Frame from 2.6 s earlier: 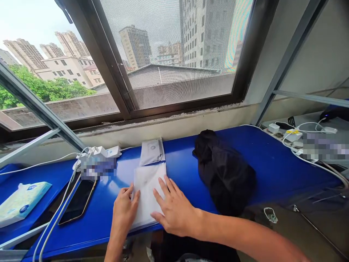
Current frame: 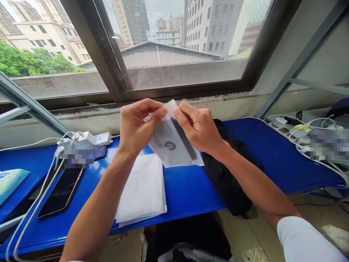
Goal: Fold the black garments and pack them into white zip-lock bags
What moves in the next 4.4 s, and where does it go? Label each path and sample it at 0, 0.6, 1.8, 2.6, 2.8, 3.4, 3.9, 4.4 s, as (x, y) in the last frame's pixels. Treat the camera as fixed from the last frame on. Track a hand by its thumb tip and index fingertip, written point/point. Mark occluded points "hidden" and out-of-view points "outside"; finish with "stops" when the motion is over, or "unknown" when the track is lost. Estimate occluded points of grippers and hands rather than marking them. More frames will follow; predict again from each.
frosted zip-lock bag with round logo: (173, 140) (143, 132) (130, 192) (130, 192) (130, 192) (130, 192) (142, 182) hidden
stack of white zip-lock bags: (143, 188) (143, 188) (143, 188) (143, 188) (143, 188) (143, 188) (144, 189) (142, 164)
small black garment: (183, 138) (151, 130) (232, 134) hidden hidden hidden hidden hidden
left hand: (168, 110)/(166, 111) (129, 93)/(127, 102) (147, 149)/(145, 155) (141, 158)/(141, 157) (129, 161)/(127, 160) (130, 173)/(122, 163) (139, 170)/(135, 163) (137, 167)/(131, 159)
right hand: (175, 112)/(183, 125) (162, 132)/(154, 126) (232, 85)/(230, 96) unknown

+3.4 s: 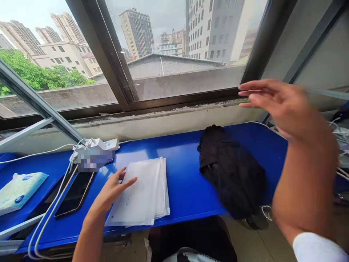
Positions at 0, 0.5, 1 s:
frosted zip-lock bag with round logo: (136, 194) (147, 184) hidden
stack of white zip-lock bags: (160, 189) (149, 190) (147, 167)
left hand: (137, 175)/(129, 166) (144, 172)/(141, 166) (143, 170)/(138, 162)
right hand: (239, 110)/(232, 102) (164, 187)/(167, 159) (167, 167)/(166, 163)

